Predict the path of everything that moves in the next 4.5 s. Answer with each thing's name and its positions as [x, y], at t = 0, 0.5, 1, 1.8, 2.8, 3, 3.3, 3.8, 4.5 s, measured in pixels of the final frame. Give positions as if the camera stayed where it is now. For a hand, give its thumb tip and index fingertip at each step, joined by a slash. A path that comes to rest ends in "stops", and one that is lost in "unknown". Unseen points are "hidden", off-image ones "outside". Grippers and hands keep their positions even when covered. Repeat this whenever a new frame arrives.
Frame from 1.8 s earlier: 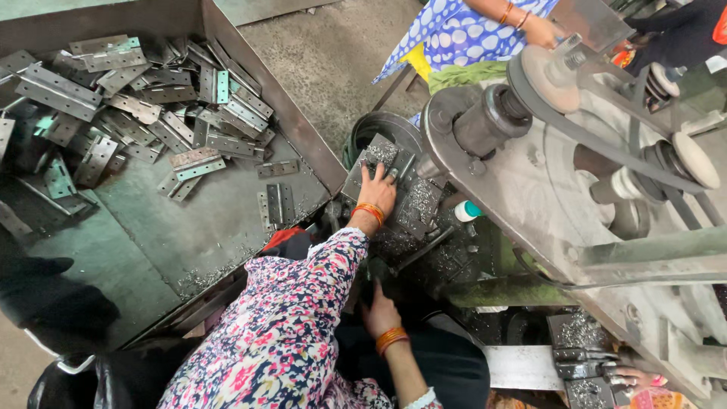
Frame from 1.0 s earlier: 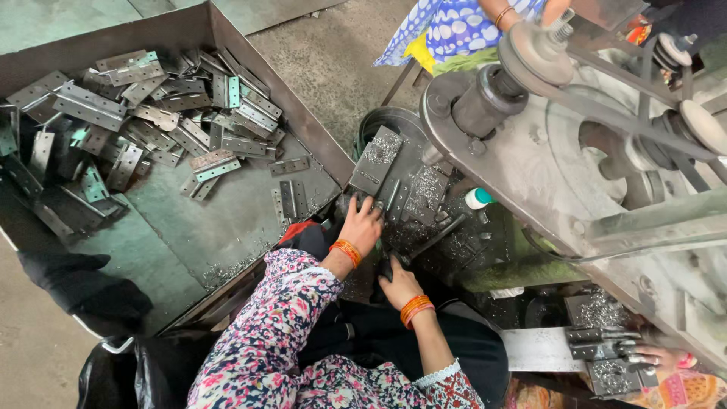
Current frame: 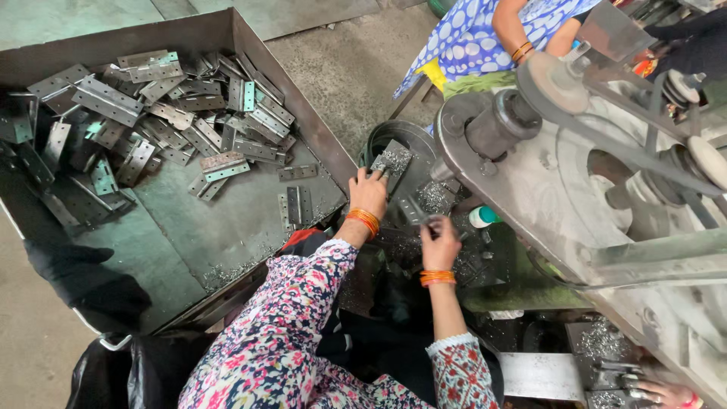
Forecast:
steel hinge: [412, 210] [402, 192] [405, 188] [412, 178] [414, 171] stops
steel hinge: [299, 206] [299, 206] [299, 206] [299, 206] [299, 206] [292, 196] [295, 197] [387, 195] [400, 196]
left hand: [385, 196]/[388, 178] [393, 216]/[393, 208] [395, 210]/[394, 204] [400, 196]/[400, 191] [355, 197]/[355, 177] [298, 207]/[287, 189] [291, 203]/[280, 186] [375, 200]/[368, 177] [392, 212]/[391, 207]
right hand: [423, 226]/[431, 220] [387, 281]/[405, 257] [378, 302]/[397, 273] [368, 307]/[386, 280] [374, 298]/[390, 270] [375, 292]/[389, 265] [377, 291]/[391, 264] [378, 294]/[391, 267] [379, 297]/[394, 268]

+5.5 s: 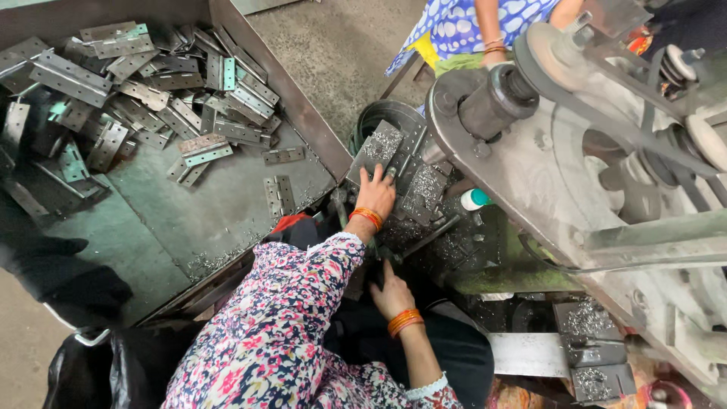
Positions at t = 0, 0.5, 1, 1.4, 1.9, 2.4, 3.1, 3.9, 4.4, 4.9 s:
steel hinge: [400, 170] [401, 170] [404, 166] [409, 155] [400, 167] [388, 201] [398, 204] [394, 182] [394, 177] [400, 173]
bent metal lever with dark grip: [377, 260] [372, 267] [368, 274] [372, 265] [376, 260] [377, 268] [376, 267] stops
left hand: [390, 192]/[389, 186] [388, 192]/[389, 185] [389, 190]/[390, 182] [397, 180]/[398, 170] [390, 191]/[389, 185] [372, 225]/[373, 217] [376, 199]/[377, 179] [386, 203]/[383, 196] [388, 203]/[386, 195] [388, 195]/[388, 188]
right hand: [371, 288]/[388, 257] [362, 296]/[381, 266] [354, 303]/[375, 274] [362, 294]/[380, 267] [372, 284]/[387, 258] [371, 291]/[386, 263] [412, 222]/[417, 213] [364, 297]/[383, 268] stops

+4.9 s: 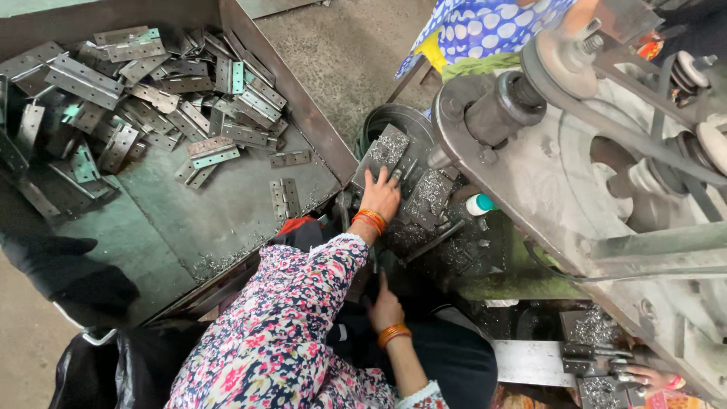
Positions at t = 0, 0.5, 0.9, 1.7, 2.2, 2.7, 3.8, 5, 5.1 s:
steel hinge: [406, 173] [407, 166] [408, 161] [414, 159] [414, 159] [414, 159] [414, 159] hidden hidden
steel hinge: [285, 199] [285, 199] [285, 199] [285, 199] [275, 183] [335, 164] [401, 186] [406, 169] [408, 169]
bent metal lever with dark grip: [376, 268] [378, 267] [380, 263] [375, 253] [374, 251] [376, 257] [376, 273] [372, 270] [378, 265]
left hand: [394, 194]/[393, 188] [396, 184]/[396, 177] [396, 188]/[395, 179] [314, 189]/[307, 167] [284, 197]/[265, 179] [342, 176]/[333, 155] [389, 205]/[389, 197] [392, 194]/[395, 185] [394, 191]/[395, 183]
right hand: [366, 296]/[385, 269] [372, 293]/[389, 264] [372, 292]/[390, 262] [374, 281]/[388, 255] [373, 281]/[386, 253] [373, 284]/[387, 256] [362, 298]/[382, 271] [361, 303]/[382, 272] [371, 293]/[389, 264]

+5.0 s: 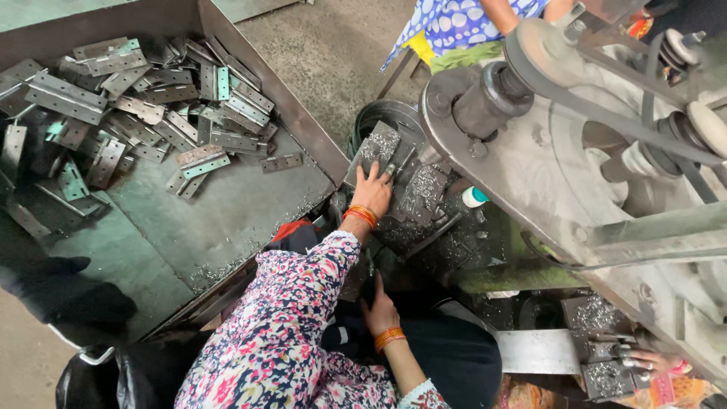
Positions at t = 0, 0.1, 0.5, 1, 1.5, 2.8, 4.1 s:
steel hinge: [400, 166] [402, 166] [407, 159] [392, 186] [385, 203] [393, 178] [400, 157]
bent metal lever with dark grip: [370, 270] [376, 265] [372, 272] [379, 259] [379, 263] [370, 271] [369, 266]
left hand: [387, 192]/[390, 183] [389, 189]/[389, 182] [394, 179]/[395, 171] [380, 215]/[380, 205] [380, 225]/[385, 215] [385, 203]/[385, 193] [389, 187]/[388, 176]
right hand: [361, 303]/[381, 272] [371, 294]/[388, 264] [361, 295]/[380, 267] [376, 284]/[391, 257] [375, 280]/[389, 258] [360, 298]/[380, 270] [362, 295]/[379, 263]

